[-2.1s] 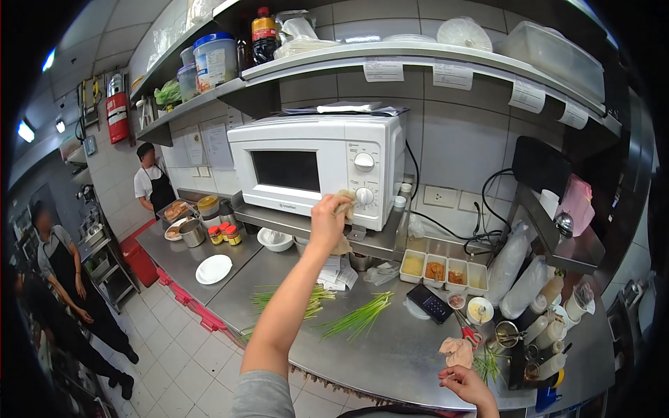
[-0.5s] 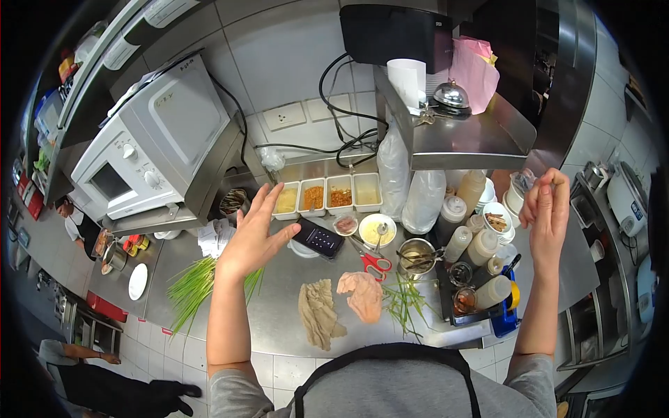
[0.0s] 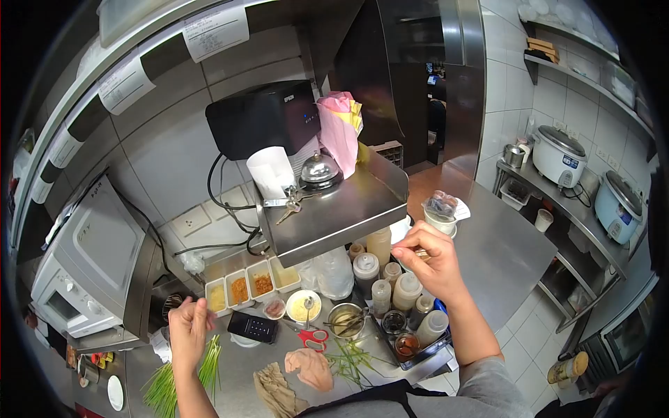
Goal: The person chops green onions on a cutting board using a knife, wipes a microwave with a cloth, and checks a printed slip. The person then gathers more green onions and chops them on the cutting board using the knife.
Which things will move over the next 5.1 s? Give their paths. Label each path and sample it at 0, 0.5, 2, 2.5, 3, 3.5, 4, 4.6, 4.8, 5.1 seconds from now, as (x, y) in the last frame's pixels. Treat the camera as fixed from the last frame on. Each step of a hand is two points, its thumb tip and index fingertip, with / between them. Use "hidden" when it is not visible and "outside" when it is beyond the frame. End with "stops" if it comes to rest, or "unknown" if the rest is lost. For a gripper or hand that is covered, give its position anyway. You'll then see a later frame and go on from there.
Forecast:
left hand: (206, 301)/(208, 324) (251, 260)/(245, 230) (280, 235)/(275, 251) (283, 237)/(274, 250) (282, 233)/(274, 249) stops
right hand: (395, 252)/(400, 250) (444, 228)/(441, 217) (396, 205)/(384, 174) (395, 203)/(386, 171) (465, 136)/(482, 153) (452, 132)/(470, 144) (444, 128)/(460, 139) (449, 112)/(455, 116) (496, 89)/(471, 74) (502, 85)/(482, 73)

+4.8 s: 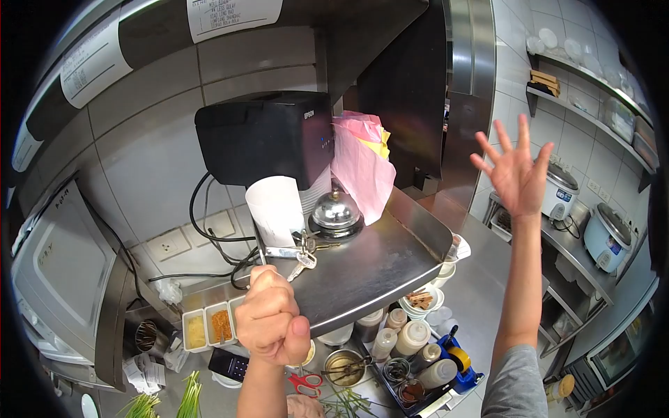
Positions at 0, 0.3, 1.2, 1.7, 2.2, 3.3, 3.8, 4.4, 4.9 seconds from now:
white printed slip: hidden hidden hidden hidden (481, 270) (551, 120) (558, 143) (358, 349) (362, 368)
right hand: (547, 143)/(515, 117) (554, 139)/(524, 117) (522, 263)/(527, 271) (557, 301)/(559, 312) (500, 285)/(496, 255) (554, 162)/(561, 138) (563, 182)/(576, 152) (408, 377)/(408, 367) (400, 382)/(400, 361)

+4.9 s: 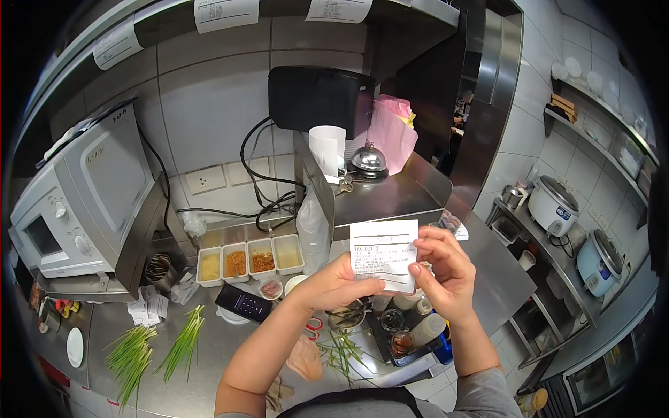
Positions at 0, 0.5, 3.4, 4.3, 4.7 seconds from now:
white printed slip: (384, 255) (341, 248) hidden hidden hidden
left hand: (381, 284)/(402, 258) (335, 250)/(351, 236) unknown
right hand: (411, 268)/(413, 245) (385, 264)/(383, 240) (353, 192)/(349, 179) (351, 217)/(349, 208) (355, 216)/(355, 210)

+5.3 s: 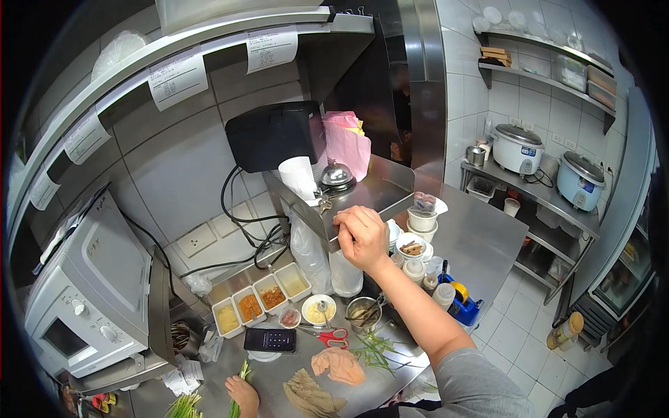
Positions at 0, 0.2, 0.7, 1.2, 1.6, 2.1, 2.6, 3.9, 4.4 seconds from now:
bunch of green onions: (239, 391) (239, 392) (237, 401) (237, 398) (236, 400) (237, 399) (237, 400) outside outside
left hand: (240, 382)/(238, 381) (241, 384)/(239, 384) (242, 388)/(234, 385) (240, 387)/(233, 383) (241, 388)/(234, 384) (241, 387)/(234, 384) (241, 387)/(235, 386) (275, 415)/outside outside
right hand: (343, 226)/(341, 222) (343, 226)/(342, 223) (343, 228)/(341, 224) (345, 229)/(344, 225) (346, 231)/(344, 227) (346, 232)/(344, 227) (347, 234)/(345, 228) (261, 400)/(254, 401) outside

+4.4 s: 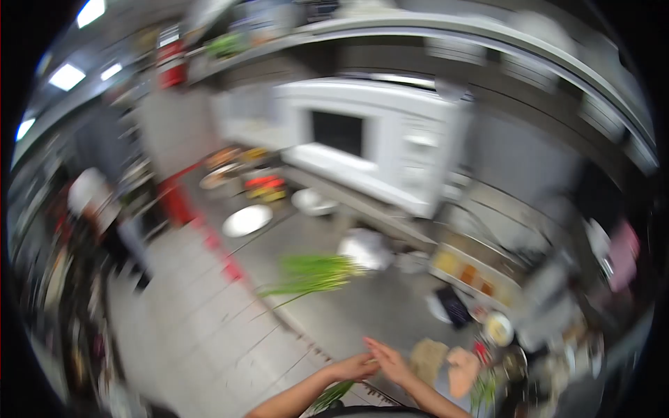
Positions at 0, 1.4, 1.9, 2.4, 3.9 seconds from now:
bunch of green onions: (337, 391) outside hidden hidden hidden
right hand: (373, 352)/(367, 338) outside unknown

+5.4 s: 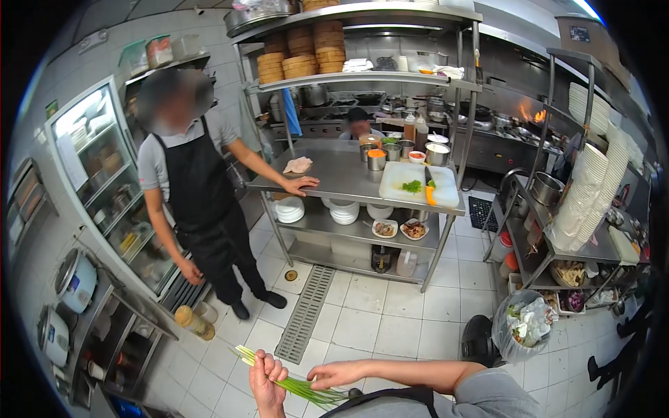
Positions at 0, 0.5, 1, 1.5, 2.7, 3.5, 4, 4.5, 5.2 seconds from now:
bunch of green onions: (291, 384) (328, 286) (336, 243) (334, 189) (378, 177) stops
chef's knife with a yellow-orange handle: (430, 185) (430, 185) (428, 176) (413, 171) (406, 168) stops
left hand: (253, 357)/(261, 355) (325, 261)/(331, 271) (328, 225)/(333, 233) (336, 176)/(337, 183) (394, 184)/(396, 177) (396, 183)/(396, 180) stops
right hand: (311, 386)/(311, 384) (410, 271)/(413, 271) (425, 199)/(431, 191) (416, 184)/(419, 188) (410, 188)/(412, 178) (406, 186)/(410, 178) (407, 179)/(411, 173) (405, 183)/(410, 176) (402, 185)/(408, 178)

